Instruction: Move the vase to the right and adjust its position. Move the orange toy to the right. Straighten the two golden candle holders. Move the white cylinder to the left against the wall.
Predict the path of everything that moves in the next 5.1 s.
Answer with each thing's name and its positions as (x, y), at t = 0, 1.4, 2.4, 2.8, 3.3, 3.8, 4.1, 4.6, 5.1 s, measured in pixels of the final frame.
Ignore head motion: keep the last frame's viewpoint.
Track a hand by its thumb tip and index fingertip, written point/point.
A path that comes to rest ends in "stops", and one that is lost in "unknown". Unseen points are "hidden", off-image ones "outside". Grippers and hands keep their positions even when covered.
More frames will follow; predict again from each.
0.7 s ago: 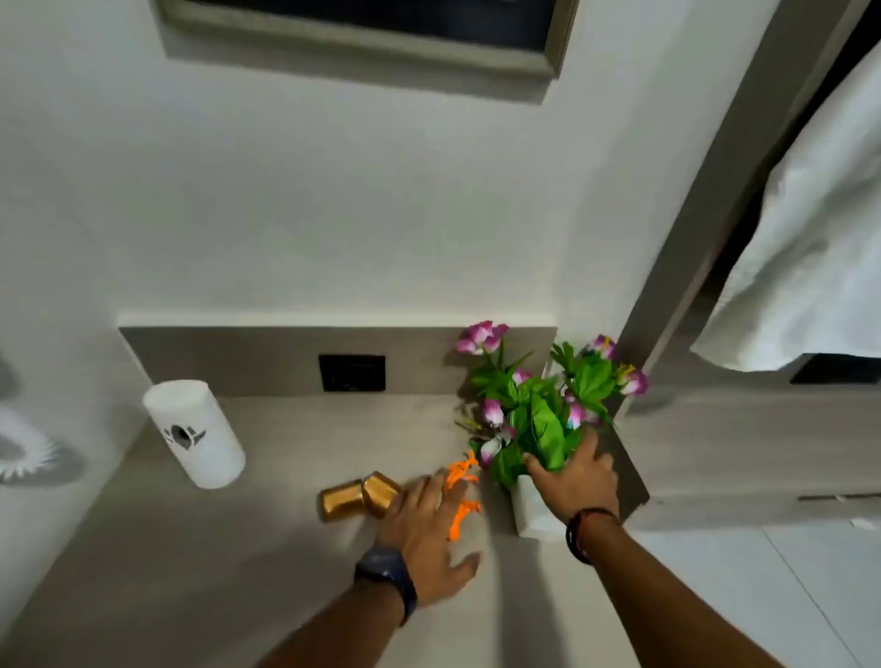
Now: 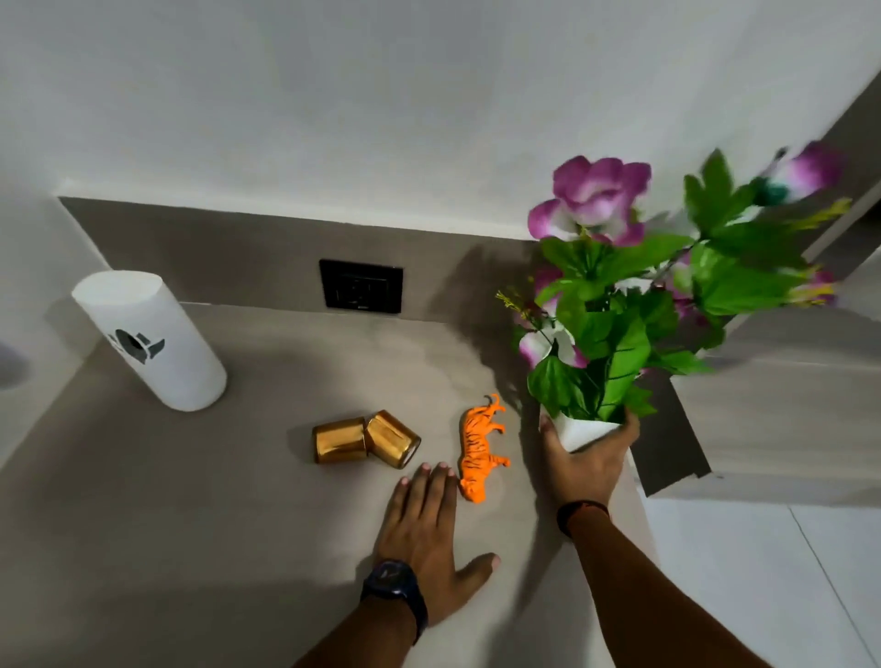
white vase with purple flowers: (606, 337) (594, 373) stops
golden candle holder: (340, 441) (340, 441) (345, 443) (342, 420) (331, 381) stops
golden candle holder: (392, 438) (392, 438) (385, 441) (389, 412) (399, 382) stops
white cylinder with lotus motif: (151, 342) (151, 342) (151, 342) (151, 342) (151, 342) (151, 342) (153, 333) (124, 278) (115, 262)
left hand: (497, 548)/(452, 462) (495, 567)/(449, 469) (370, 477)/(347, 397) (347, 432)/(339, 408) (347, 398)/(326, 369) (243, 389)/(181, 403) (226, 369)/(145, 363) (189, 318)/(124, 306) (182, 304)/(115, 295)
right hand: (544, 419)/(625, 407) (474, 423)/(476, 423) (381, 447)/(404, 393) (370, 430)/(390, 403) (377, 402)/(406, 370) (278, 459)/(292, 416) (221, 480)/(244, 416) (180, 428)/(206, 373) (179, 424)/(204, 369)

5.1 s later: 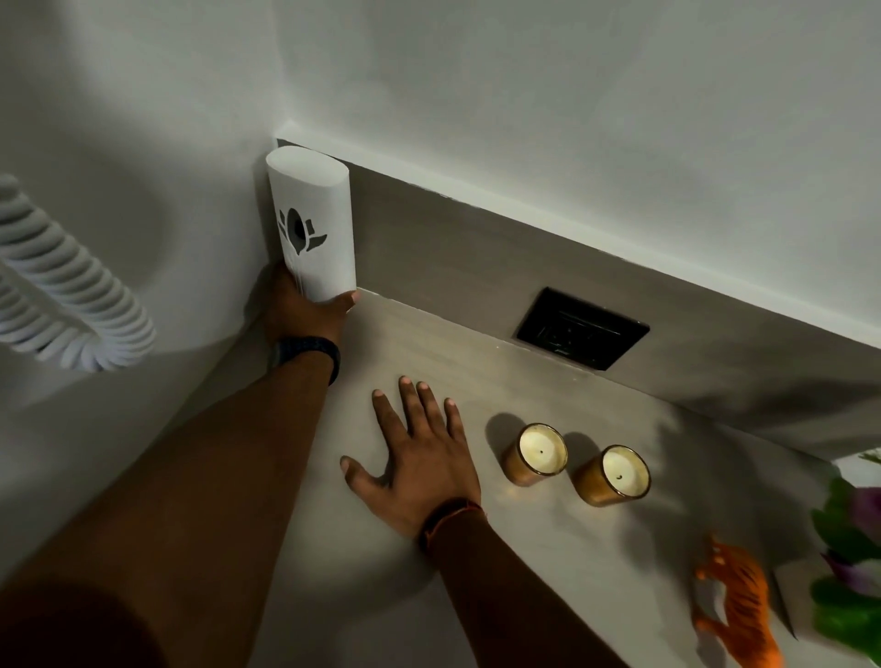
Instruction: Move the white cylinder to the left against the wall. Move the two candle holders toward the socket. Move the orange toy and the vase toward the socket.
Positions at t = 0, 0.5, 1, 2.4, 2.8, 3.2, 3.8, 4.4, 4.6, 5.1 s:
white vase with purple flowers: (843, 585) (843, 585) (843, 585) (843, 585) (843, 585) outside (872, 475) (869, 433) (870, 430) (861, 426)
orange toy tiger: (743, 603) (743, 603) (743, 603) (743, 603) (743, 603) (758, 635) (723, 494) (715, 456) stops
golden candle holder: (534, 455) (534, 455) (538, 458) (505, 344) stops
golden candle holder: (614, 475) (614, 475) (611, 475) (597, 379) stops
left hand: (364, 292)/(294, 261) (407, 383)/(349, 355) (566, 500)/(532, 435) (580, 440)/(522, 390) (752, 577)/(677, 529) (817, 632)/(750, 634) (754, 481)/(716, 491) (743, 445)/(712, 461) (751, 445)/(710, 457) (766, 452)/(712, 464)
right hand: (347, 455)/(378, 384) (464, 458)/(506, 419) (591, 503)/(655, 476) (634, 434)/(676, 416) (842, 645)/(823, 633) (826, 641)/outside (797, 530)/(877, 546) (787, 484)/(862, 502) (783, 482)/(858, 500) (775, 474)/(850, 503)

